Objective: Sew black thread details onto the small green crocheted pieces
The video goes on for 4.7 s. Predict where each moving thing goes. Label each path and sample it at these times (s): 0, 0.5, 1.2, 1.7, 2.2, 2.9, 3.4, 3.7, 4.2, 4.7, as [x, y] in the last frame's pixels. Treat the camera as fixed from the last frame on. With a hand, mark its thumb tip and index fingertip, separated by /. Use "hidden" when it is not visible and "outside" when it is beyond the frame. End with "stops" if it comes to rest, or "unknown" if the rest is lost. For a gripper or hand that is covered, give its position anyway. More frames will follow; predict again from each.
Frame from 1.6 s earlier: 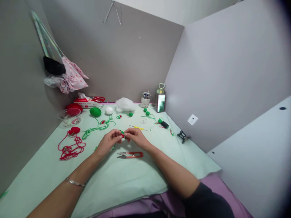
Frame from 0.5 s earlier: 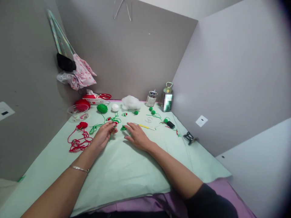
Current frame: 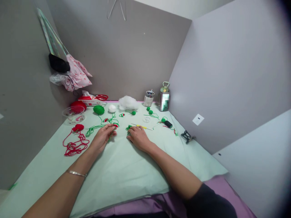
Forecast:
red, white and green crocheted watermelon slice: [116, 126] [123, 134] [125, 135] [125, 133] [120, 127] [118, 130] stops
left hand: [117, 127]/[115, 126] [123, 131]/[123, 131] [128, 135]/[127, 137] [124, 132]/[123, 137] [119, 132]/[122, 130] [108, 113]/[108, 111] [140, 144]/[138, 133] [144, 156]/[144, 142] [124, 131]/[126, 130] [131, 130]/[132, 131]
right hand: [128, 136]/[128, 133] [123, 139]/[120, 130] [127, 132]/[126, 129] [128, 130]/[130, 132] [131, 125]/[126, 130] [121, 149]/[117, 143] [111, 164]/[110, 150] [115, 154]/[111, 148] [139, 130]/[138, 131] [139, 131]/[138, 132]

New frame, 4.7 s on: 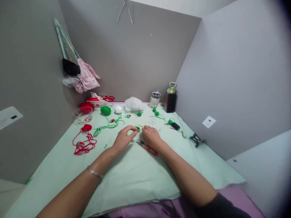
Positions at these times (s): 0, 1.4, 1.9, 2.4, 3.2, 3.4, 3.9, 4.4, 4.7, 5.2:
red thread snips: [148, 148] [148, 148] [148, 148] [148, 148] hidden hidden hidden [151, 133] [151, 136] [151, 136]
black thread spool: [176, 126] [176, 126] [174, 125] [151, 126] [147, 132] [157, 126] [136, 130] [82, 99] [85, 109] [92, 115]
left hand: [137, 131]/[138, 132] [133, 136]/[135, 132] [126, 146]/[126, 145] unknown
right hand: [145, 132]/[144, 133] [156, 125]/[156, 127] [176, 125]/[175, 121] [155, 126]/[149, 125] [151, 131]/[145, 129] [157, 126]/[151, 126] [145, 135]/[143, 133] [160, 135]/[158, 137] [164, 129]/[161, 127] [129, 139]/[125, 140]

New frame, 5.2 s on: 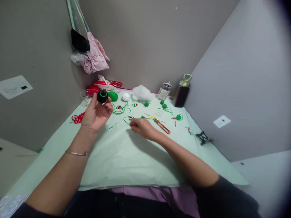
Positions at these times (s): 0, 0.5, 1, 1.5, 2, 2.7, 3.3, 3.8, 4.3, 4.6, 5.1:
black thread spool: [103, 96] [91, 96] [126, 115] [134, 121] [151, 117] [194, 129] [163, 132] [230, 139] [166, 141] [195, 135] [177, 131]
length of black thread: hidden hidden hidden hidden hidden hidden [105, 134] [115, 133] [117, 132] [128, 134] [127, 134]
left hand: [95, 92]/[104, 94] [84, 91]/[93, 93] [123, 108]/[125, 112] [131, 115]/[133, 120] [136, 125]/[137, 131] [66, 125]/[65, 122] [159, 142]/[160, 143] [105, 116]/[105, 118] [168, 165]/[167, 137] [120, 127]/[120, 134] [121, 127]/[122, 114]
right hand: [135, 127]/[131, 128] [128, 128]/[125, 130] [185, 114]/[181, 114] [139, 127]/[137, 124] [159, 116]/[156, 117] [202, 130]/[199, 131] [173, 133]/[169, 131] [238, 146]/[240, 151] [178, 140]/[173, 139] [204, 136]/[200, 135] [185, 130]/[182, 130]

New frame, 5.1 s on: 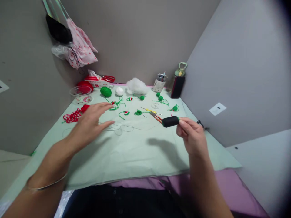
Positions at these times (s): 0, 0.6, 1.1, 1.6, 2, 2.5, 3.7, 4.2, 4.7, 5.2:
black thread spool: [170, 122] [203, 123] [155, 126] [197, 119] [159, 126] [189, 120] [176, 122] [177, 122] [162, 122] [137, 115]
length of black thread: [121, 129] [110, 129] [101, 128] [113, 135] [103, 129] [111, 136] [117, 136] [111, 131] [124, 140] [124, 140]
left hand: [114, 122]/[114, 109] [99, 148]/[96, 157] [142, 143]/[142, 116] [96, 136]/[98, 135] [143, 139]/[141, 115] [93, 125]/[96, 129] [116, 134]/[118, 122] [129, 142]/[131, 149] [130, 130]/[133, 121] [137, 115]/[139, 110]
right hand: [179, 120]/[177, 121] [212, 125]/[213, 128] [165, 122]/[161, 123] [206, 120]/[204, 122] [170, 124]/[166, 125] [197, 121]/[196, 124] [184, 122]/[182, 123] [187, 121]/[184, 122] [170, 119]/[168, 121] [156, 116]/[155, 114]

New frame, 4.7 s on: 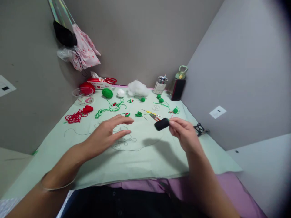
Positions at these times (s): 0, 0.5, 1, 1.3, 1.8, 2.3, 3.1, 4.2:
red thread snips: [156, 118] [157, 117] [161, 113] [147, 125] [148, 128] [148, 127] stops
black thread spool: [162, 124] [137, 116] [132, 117] [135, 118] [137, 120] [144, 127] [175, 116] [175, 116]
length of black thread: [122, 140] [122, 140] [122, 140] [122, 140] [122, 140] [122, 140] [115, 134] [112, 136]
left hand: [130, 132]/[133, 122] [138, 116]/[139, 112] [130, 114]/[133, 116] [133, 115]/[136, 116] [136, 117]/[138, 118] [142, 121]/[144, 125] [139, 130]/[139, 132] [92, 129]/[90, 128]
right hand: [170, 121]/[167, 123] [156, 118]/[155, 116] [163, 113]/[158, 115] [146, 125]/[144, 127] [146, 128]/[146, 129] [148, 123]/[145, 121] [156, 119]/[153, 115] [139, 114]/[141, 114]

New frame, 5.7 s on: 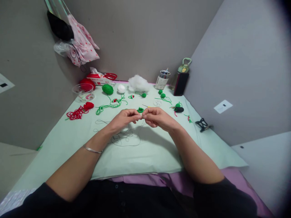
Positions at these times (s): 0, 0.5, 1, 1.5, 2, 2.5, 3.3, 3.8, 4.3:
length of black thread: [122, 137] [123, 138] [122, 138] [123, 138] [123, 138] [123, 138] [123, 138] [127, 132] [133, 130]
sewing needle: [142, 115] [144, 107] [144, 107] [140, 115] [141, 116] [143, 113] [143, 114] [159, 104] [153, 107]
left hand: [142, 117]/[142, 119] [142, 113]/[144, 116] [141, 113]/[141, 117] [140, 113]/[140, 117] [139, 114]/[139, 117] [136, 107]/[141, 116] [141, 114]/[140, 118] [75, 87]/[72, 87] unknown
right hand: [143, 116]/[144, 117] [147, 111]/[146, 111] [147, 110]/[146, 110] [141, 116]/[141, 118] [141, 116]/[142, 120] [143, 113]/[144, 117] [143, 113]/[144, 118] [160, 102]/[159, 108] [155, 105]/[154, 111]

